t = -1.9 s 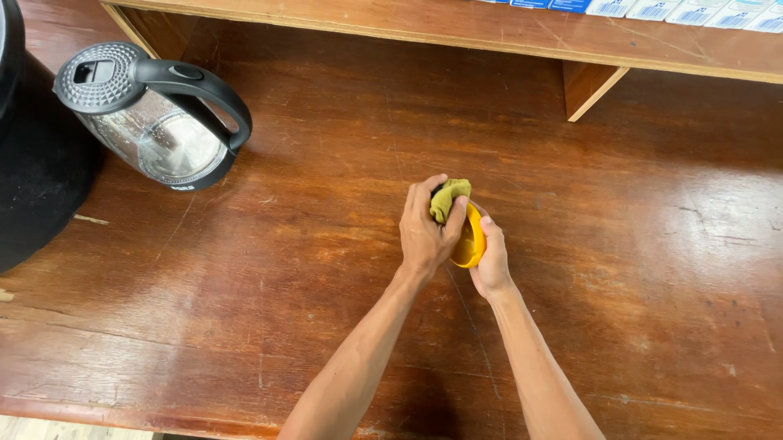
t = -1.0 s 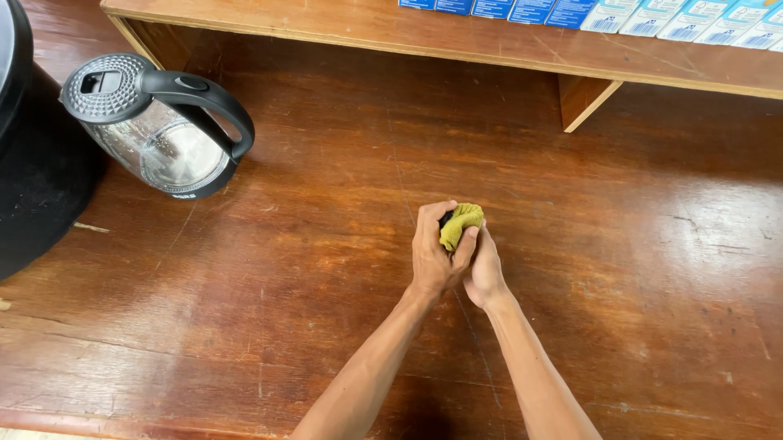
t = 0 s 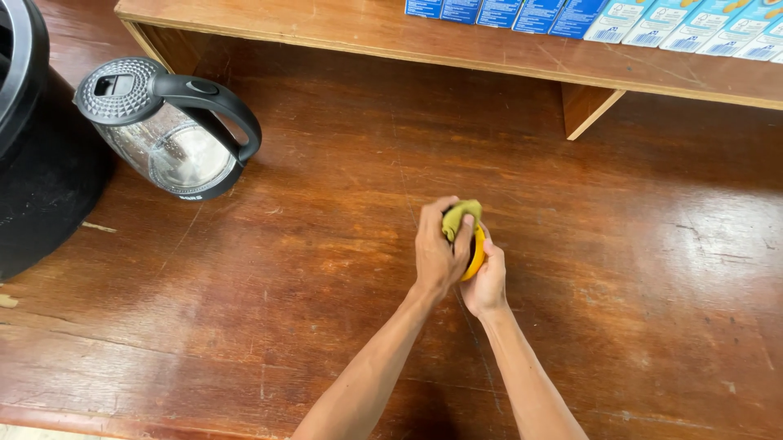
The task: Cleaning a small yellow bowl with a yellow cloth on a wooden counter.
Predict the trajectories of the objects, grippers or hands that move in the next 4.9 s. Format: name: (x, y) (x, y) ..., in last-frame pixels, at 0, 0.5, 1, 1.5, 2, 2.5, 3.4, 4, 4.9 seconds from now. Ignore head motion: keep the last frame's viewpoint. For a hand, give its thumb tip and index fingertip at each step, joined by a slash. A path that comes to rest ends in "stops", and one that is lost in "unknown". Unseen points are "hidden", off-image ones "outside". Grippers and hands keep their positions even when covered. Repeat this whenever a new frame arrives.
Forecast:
yellow cloth with black trim: (460, 221) (450, 221) (449, 221) (450, 219) (454, 221) (453, 223) (459, 225) (455, 232) (466, 253)
left hand: (469, 216)/(457, 199) (458, 217)/(447, 199) (460, 219)/(446, 200) (462, 216)/(448, 197) (468, 217)/(451, 198) (467, 220)/(452, 201) (473, 224)/(452, 206) (468, 235)/(451, 217) (478, 255)/(473, 236)
right hand: (489, 237)/(468, 215) (481, 236)/(467, 214) (480, 240)/(464, 220) (486, 235)/(465, 216) (483, 239)/(465, 218) (485, 236)/(470, 214) (493, 239)/(469, 223) (497, 239)/(481, 216) (503, 235)/(484, 218)

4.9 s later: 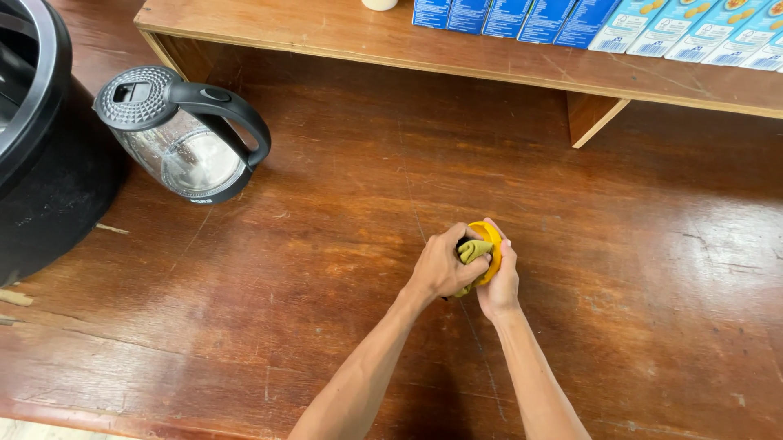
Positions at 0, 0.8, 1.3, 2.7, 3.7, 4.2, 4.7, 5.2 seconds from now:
small yellow bowl: (485, 252) (484, 253) (478, 251) (477, 261) (480, 266) (486, 270) (486, 270) (491, 249)
yellow cloth with black trim: (471, 257) (465, 258) (464, 250) (454, 225) (453, 234) (467, 250) (454, 238) (444, 237)
left hand: (484, 259)/(479, 240) (483, 253)/(477, 236) (479, 245)/(473, 230) (469, 222)/(453, 203) (467, 232)/(466, 223) (481, 258)/(477, 247) (472, 234)/(468, 227) (455, 220)/(453, 212)
right hand: (509, 239)/(490, 222) (503, 239)/(486, 220) (497, 237)/(482, 218) (497, 247)/(481, 222) (484, 265)/(479, 229) (467, 281)/(499, 222) (493, 275)/(496, 225) (527, 245)/(506, 234)

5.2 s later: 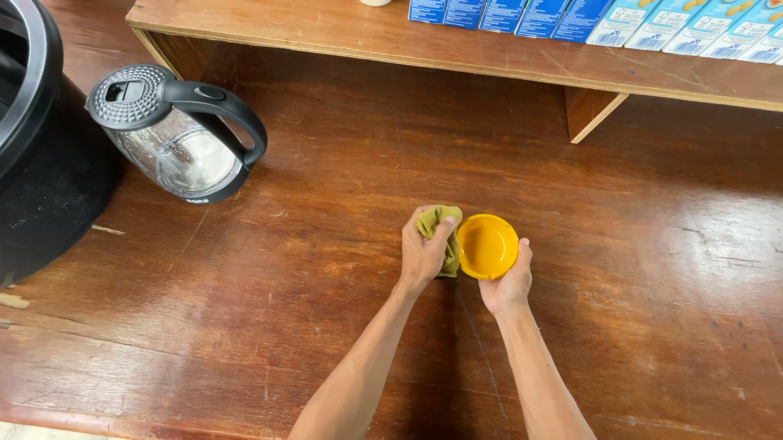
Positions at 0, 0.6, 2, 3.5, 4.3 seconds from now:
small yellow bowl: (487, 247) (483, 251) (471, 258) stops
yellow cloth with black trim: (439, 236) (441, 239) (438, 230) (458, 239) (456, 238)
left hand: (450, 218)/(448, 211) (456, 224)/(452, 214) (453, 221)/(450, 210) (471, 234)/(467, 221) (470, 232)/(465, 218)
right hand: (522, 242)/(501, 232) (471, 244)/(497, 221) (457, 266)/(473, 228) (486, 254)/(468, 234) (484, 244)/(462, 230)

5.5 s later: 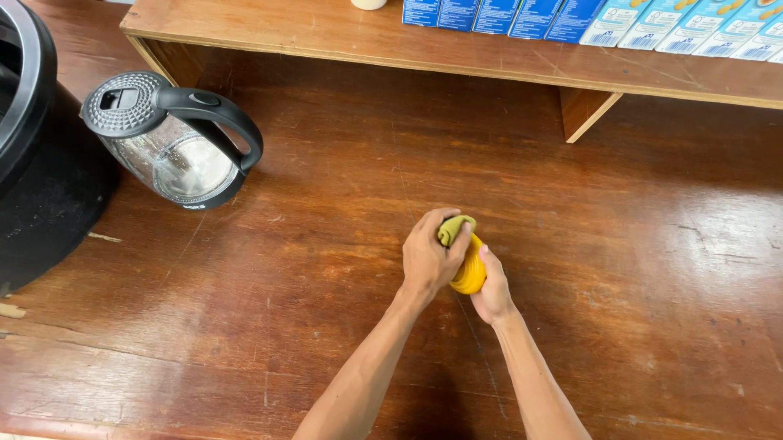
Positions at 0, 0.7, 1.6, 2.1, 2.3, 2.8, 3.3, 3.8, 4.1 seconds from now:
small yellow bowl: (469, 264) (472, 262) (473, 262) (494, 246) (496, 248) (474, 265) (467, 255) (460, 258) (458, 260)
yellow cloth with black trim: (454, 232) (445, 228) (463, 237) (478, 271) (464, 254) (464, 237) (441, 230) stops
left hand: (465, 226)/(460, 212) (456, 221)/(448, 210) (476, 238)/(470, 220) (493, 276)/(487, 252) (478, 252)/(470, 234) (478, 238)/(470, 219) (460, 230)/(450, 225) (454, 233)/(443, 230) (452, 234)/(442, 230)
right hand: (481, 244)/(457, 237) (486, 249)/(467, 224) (496, 239)/(461, 227) (540, 236)/(503, 215) (538, 235)/(501, 212) (493, 244)/(470, 232) (446, 274)/(470, 223) (439, 280)/(462, 223) (439, 283)/(460, 225)

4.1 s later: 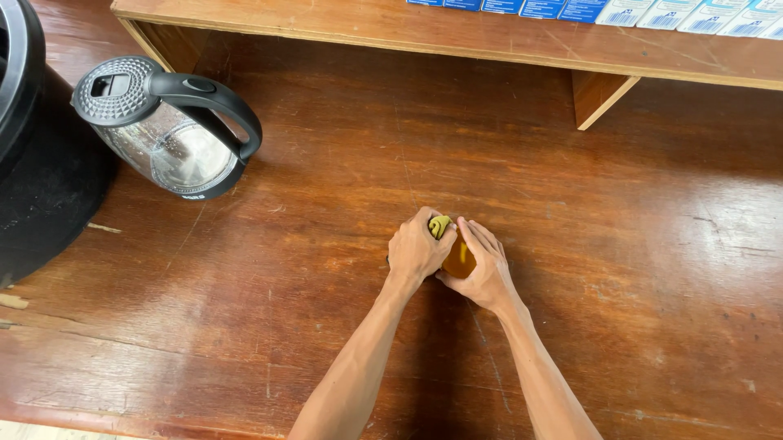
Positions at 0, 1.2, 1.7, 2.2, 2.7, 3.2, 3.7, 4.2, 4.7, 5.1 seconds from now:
yellow cloth with black trim: (438, 229) (453, 240) (464, 241) (458, 226) (408, 226) (342, 246) (325, 257) (325, 256) (337, 261) (325, 261)
left hand: (453, 229)/(443, 226) (453, 247)/(456, 196) (460, 268)/(469, 214) (451, 250)/(456, 208) (405, 252)/(395, 209) (328, 271)/(317, 234) (304, 259)/(299, 238) (300, 254)/(301, 238) (329, 238)/(320, 227) (407, 232)/(393, 211)
right hand: (440, 279)/(461, 221) (468, 257)/(468, 213) (483, 246)/(479, 231) (480, 234)/(478, 209) (425, 232)/(417, 208) (344, 254)/(335, 232) (325, 266)/(300, 240) (320, 260)/(305, 237) (348, 272)/(347, 224) (421, 264)/(425, 218)

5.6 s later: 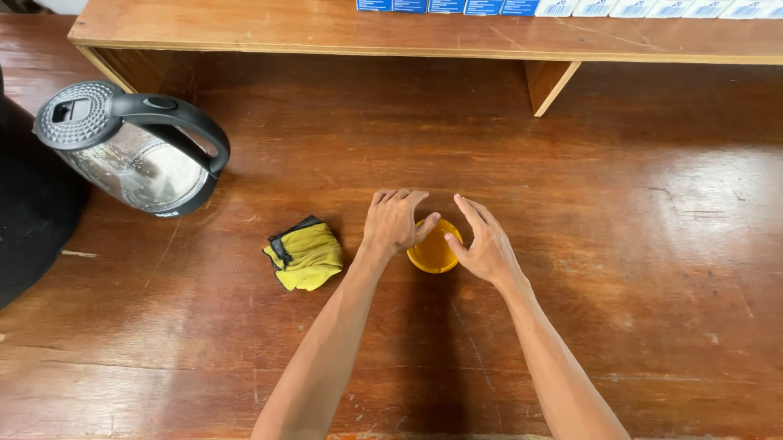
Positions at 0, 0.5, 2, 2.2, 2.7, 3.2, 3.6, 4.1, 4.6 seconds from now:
small yellow bowl: (434, 246) (434, 240) (454, 192) (452, 186) (467, 189) (569, 211) (663, 255) outside outside
left hand: (436, 216)/(427, 196) (425, 226)/(419, 215) (441, 169)/(444, 171) (439, 162)/(444, 162) (459, 169)/(465, 170) (568, 179)/(571, 176) (671, 220)/(670, 217) outside outside
right hand: (446, 238)/(455, 195) (448, 234)/(447, 215) (484, 187)/(478, 172) (486, 183)/(480, 167) (504, 185)/(496, 171) (584, 237)/(628, 194) (665, 296)/(755, 246) outside outside

